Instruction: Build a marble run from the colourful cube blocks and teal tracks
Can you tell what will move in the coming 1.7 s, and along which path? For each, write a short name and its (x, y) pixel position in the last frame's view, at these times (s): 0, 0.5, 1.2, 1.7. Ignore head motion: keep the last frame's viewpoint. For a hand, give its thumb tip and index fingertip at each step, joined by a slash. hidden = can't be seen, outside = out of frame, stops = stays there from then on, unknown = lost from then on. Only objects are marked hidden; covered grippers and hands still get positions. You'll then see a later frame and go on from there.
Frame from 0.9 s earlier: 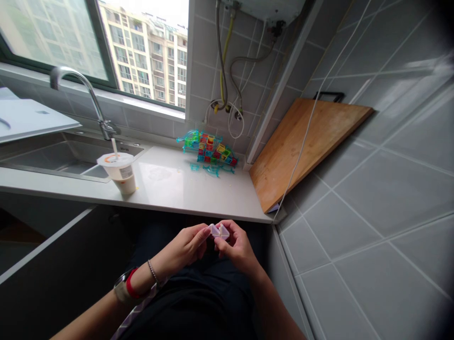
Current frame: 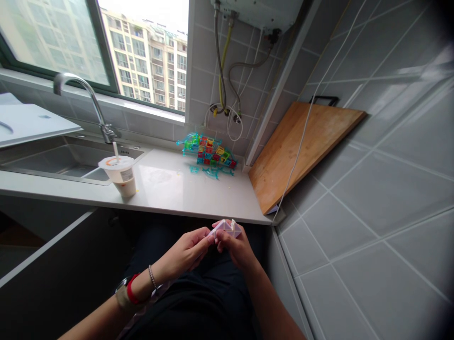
lilac and white snake twist puzzle: (216, 231) (204, 255) (210, 242) (216, 272)
left hand: (214, 236)/(210, 249) (210, 238)/(213, 260) (212, 240)/(217, 252) (216, 266)/(213, 292)
right hand: (219, 232)/(215, 225) (216, 257)/(210, 238) (229, 241)/(224, 227) (230, 281)/(219, 268)

